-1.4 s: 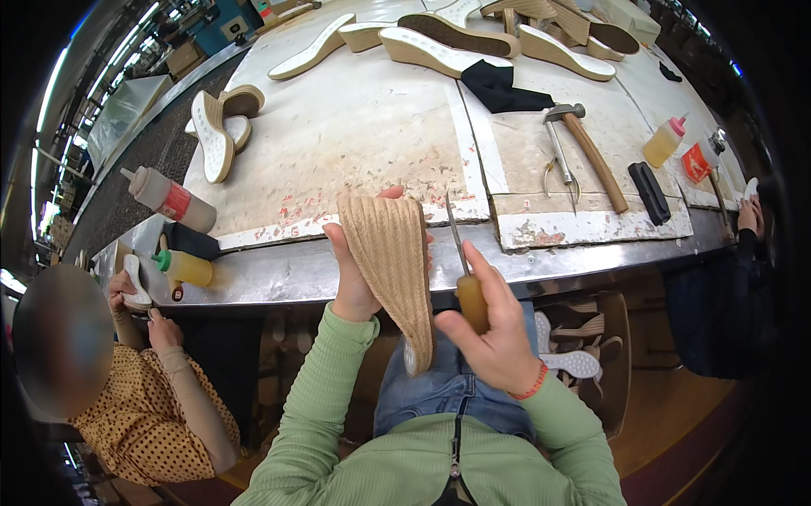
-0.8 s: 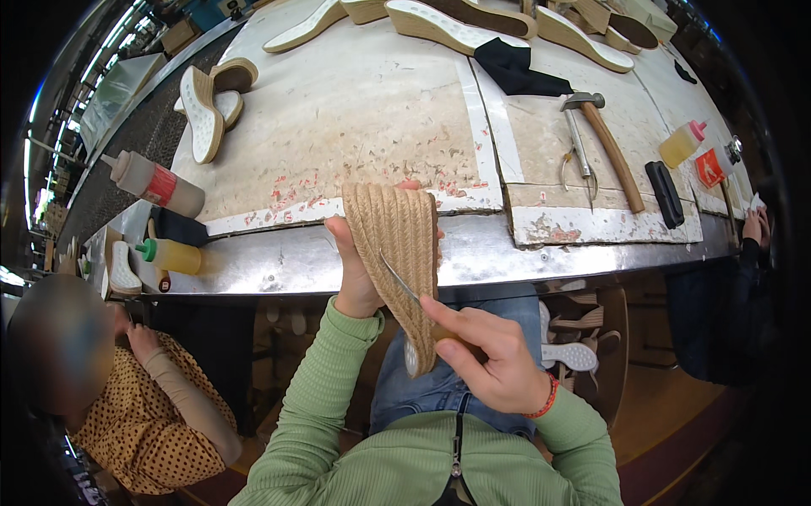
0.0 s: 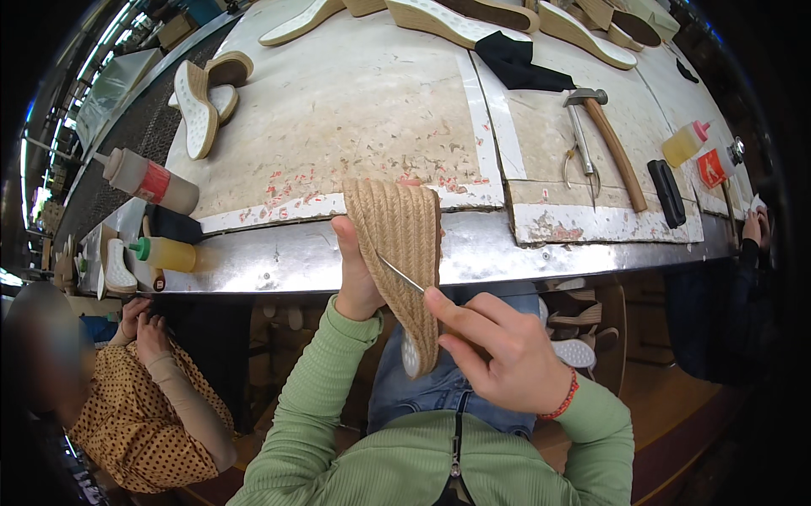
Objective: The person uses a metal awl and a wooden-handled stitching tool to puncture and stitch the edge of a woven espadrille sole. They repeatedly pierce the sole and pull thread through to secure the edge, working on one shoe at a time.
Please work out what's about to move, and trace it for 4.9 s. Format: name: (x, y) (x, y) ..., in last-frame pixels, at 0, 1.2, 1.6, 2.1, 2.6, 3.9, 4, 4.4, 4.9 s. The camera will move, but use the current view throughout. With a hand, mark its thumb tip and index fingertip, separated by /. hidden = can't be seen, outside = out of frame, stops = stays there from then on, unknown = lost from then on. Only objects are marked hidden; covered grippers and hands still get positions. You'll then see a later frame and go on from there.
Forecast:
wooden-handled awl: (450, 314) (447, 310) (456, 319) (451, 316) (470, 319) (520, 184) (514, 150) (522, 119) (527, 118)
metal nippers: (583, 171) (583, 171) (583, 171) (583, 171) (583, 171) (583, 171) (583, 171) (581, 162) (578, 152)
right hand: (449, 341)/(431, 295) (450, 336)/(430, 290) (450, 339)/(437, 289) (449, 338)/(432, 289) (465, 338)/(449, 287) (516, 210)/(511, 154) (512, 174)/(512, 126) (557, 140)/(558, 131) (570, 166)/(577, 168)

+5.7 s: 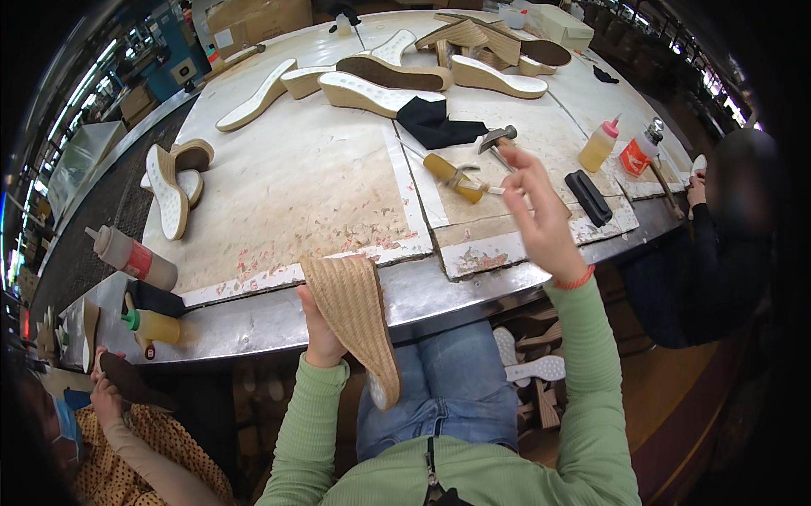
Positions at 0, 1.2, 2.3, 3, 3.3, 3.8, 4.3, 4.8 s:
metal nippers: (465, 182) (371, 340) (347, 343) (351, 340) (342, 355) (358, 326) (338, 334) (343, 333)
right hand: (501, 194)/(501, 194) (382, 324)/(377, 353) (365, 323)/(357, 358) (361, 324)/(364, 357) (345, 354)/(348, 380) (372, 313)/(370, 348) (350, 317)/(352, 351) (353, 313)/(356, 351)

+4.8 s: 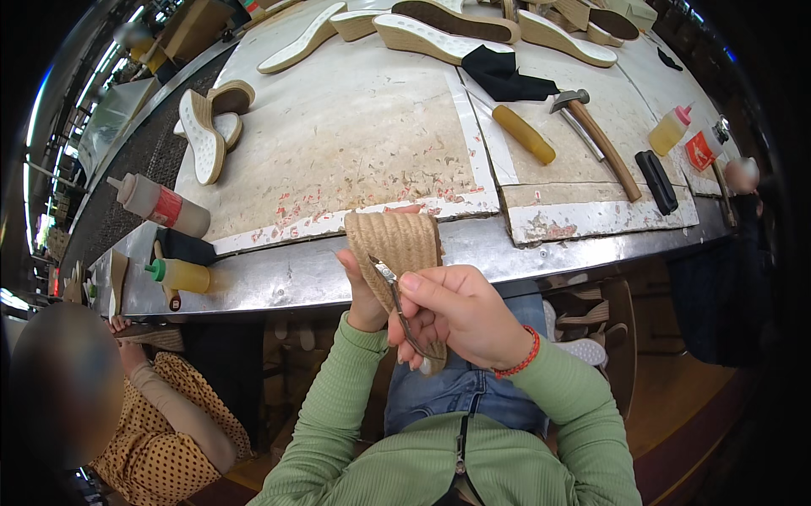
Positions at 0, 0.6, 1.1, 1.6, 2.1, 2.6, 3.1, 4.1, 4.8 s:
wooden-handled awl: (516, 128) (516, 128) (516, 128) (516, 128) (512, 122) (490, 315) (465, 336) (479, 336) (480, 367)
metal nippers: (398, 296) (452, 320) (558, 198) (580, 192) stops
left hand: (319, 253)/(405, 209) (307, 239)/(400, 196) (303, 237)/(402, 204) (306, 233)/(401, 206) (315, 223)/(406, 202) (312, 226)/(408, 203) (314, 227)/(411, 201) (313, 224)/(405, 197) (311, 235)/(417, 214)
right hand: (409, 272)/(408, 317) (461, 278)/(457, 310) (550, 200)/(557, 193) (576, 198)/(580, 190) (503, 128)/(511, 106) (486, 344)/(490, 296) (474, 354)/(455, 305) (445, 371)/(468, 296) (476, 382)/(456, 337)

